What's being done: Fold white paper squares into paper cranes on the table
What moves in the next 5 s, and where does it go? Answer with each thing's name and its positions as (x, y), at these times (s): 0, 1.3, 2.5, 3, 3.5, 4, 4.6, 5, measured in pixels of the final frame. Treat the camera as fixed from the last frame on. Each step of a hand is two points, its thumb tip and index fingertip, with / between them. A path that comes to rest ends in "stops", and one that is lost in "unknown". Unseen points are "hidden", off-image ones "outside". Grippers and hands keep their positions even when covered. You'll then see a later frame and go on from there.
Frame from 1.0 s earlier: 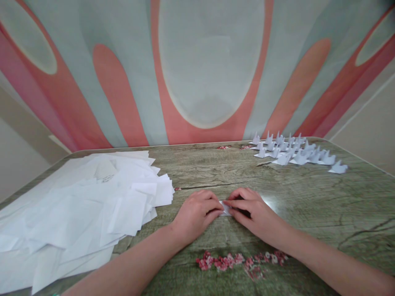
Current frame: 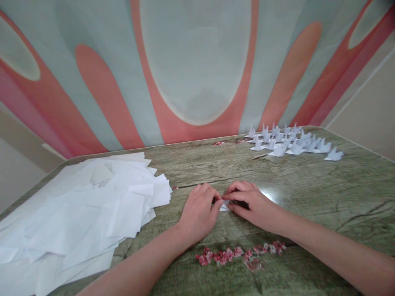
left hand: (221, 201)/(220, 204) (220, 202)/(221, 199) (219, 201)/(222, 199) (214, 203)/(218, 201) (216, 215)/(223, 203) (215, 219)/(223, 204) (212, 216)/(223, 205) (216, 206)/(217, 196)
right hand: (230, 206)/(221, 203) (243, 220)/(224, 211) (245, 228)/(227, 214) (247, 229)/(226, 216) (243, 228)/(225, 216) (244, 225)/(226, 216) (244, 222)/(228, 216) (249, 221)/(229, 217)

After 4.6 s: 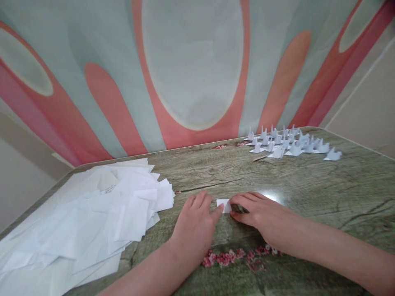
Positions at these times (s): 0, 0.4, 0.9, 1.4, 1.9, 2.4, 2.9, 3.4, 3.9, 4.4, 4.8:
left hand: (214, 219)/(225, 208) (218, 208)/(218, 199) (221, 209)/(216, 204) (223, 205)/(223, 205) (221, 208)/(222, 208) (224, 213)/(224, 212) (220, 206)/(222, 210) (218, 204)/(220, 205) stops
right hand: (245, 223)/(230, 218) (251, 222)/(231, 219) (239, 212)/(232, 212) (231, 202)/(230, 206) (231, 204)/(233, 209) (231, 207)/(229, 209) (230, 206)/(230, 210) (232, 205)/(231, 208) (240, 204)/(227, 205) (237, 213)/(225, 210) (234, 215)/(226, 212)

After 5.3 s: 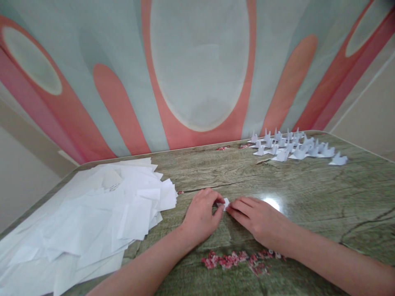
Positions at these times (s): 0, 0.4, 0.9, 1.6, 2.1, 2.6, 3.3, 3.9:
left hand: (221, 207)/(224, 205) (221, 207)/(220, 193) (219, 206)/(216, 187) (223, 224)/(226, 216) (223, 227)/(227, 210) (222, 225)/(229, 208) (228, 214)/(230, 211) (227, 208)/(226, 209)
right hand: (237, 220)/(227, 213) (239, 218)/(228, 212) (243, 217)/(230, 214) (239, 221)/(231, 220) (241, 204)/(229, 202) (239, 205)/(230, 205) (234, 206)/(232, 209) (233, 203)/(236, 209)

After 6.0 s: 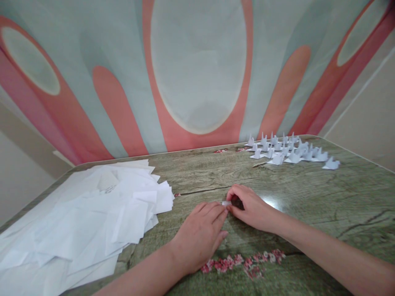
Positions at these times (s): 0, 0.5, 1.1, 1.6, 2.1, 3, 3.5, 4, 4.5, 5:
small folded white paper: (226, 204) (226, 206) (225, 206) (225, 206) (226, 210) (224, 207) (223, 199) (221, 189) (221, 195) (222, 200)
left hand: (229, 234)/(231, 212) (229, 232)/(230, 215) (229, 234)/(229, 218) (228, 229)/(227, 222) (221, 219)/(224, 222) (222, 213)/(218, 221) (220, 207)/(218, 216) (218, 193)/(220, 192) (220, 195)/(218, 196) (221, 198)/(220, 200)
right hand: (231, 206)/(230, 203) (232, 205)/(230, 201) (233, 204)/(231, 202) (228, 207)/(229, 201) (227, 210)/(231, 207) (225, 209)/(226, 210) (224, 198)/(230, 205) (222, 186)/(222, 193) (223, 190)/(222, 196) (223, 197)/(224, 199)

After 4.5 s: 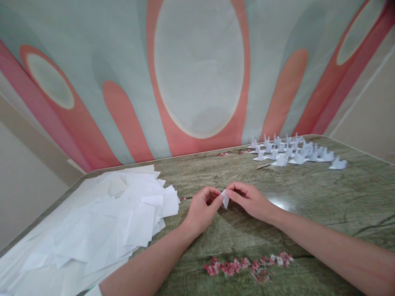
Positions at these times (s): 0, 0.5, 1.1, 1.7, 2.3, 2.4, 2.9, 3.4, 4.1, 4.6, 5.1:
small folded white paper: (225, 198) (226, 203) (223, 199) (222, 206) (225, 196) (225, 196) (223, 195) stops
left hand: (224, 197)/(222, 199) (225, 201)/(224, 203) (222, 198)/(219, 198) (223, 198)/(222, 202) (221, 199)/(221, 199) (221, 197)/(220, 198) (218, 195)/(222, 192) (216, 194)/(222, 190) (218, 195)/(223, 191) (225, 203)/(227, 190) (221, 202)/(222, 185)
right hand: (227, 193)/(227, 199) (227, 200)/(229, 202) (227, 201)/(228, 203) (225, 204)/(227, 209) (228, 193)/(229, 199) (228, 192)/(229, 198) (228, 194)/(222, 190) (228, 199)/(220, 189) (228, 197)/(221, 188) (227, 195)/(219, 188) (226, 196)/(219, 192)

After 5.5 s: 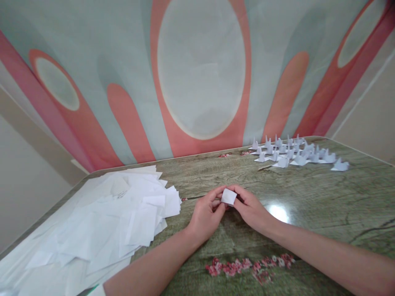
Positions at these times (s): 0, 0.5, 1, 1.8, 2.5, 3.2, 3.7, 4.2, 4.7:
small folded white paper: (229, 197) (229, 198) (230, 198) (222, 193) (222, 198) stops
left hand: (226, 206)/(228, 188) (226, 207)/(227, 190) (228, 207)/(227, 192) (223, 198)/(221, 185) (226, 199)/(225, 189) (225, 198)/(227, 192) (224, 200)/(228, 191) (228, 204)/(230, 189) (228, 202)/(228, 190)
right hand: (228, 198)/(222, 194) (229, 199)/(222, 195) (229, 199)/(223, 197) (232, 189)/(225, 188) (229, 195)/(222, 191) (228, 200)/(222, 193) stops

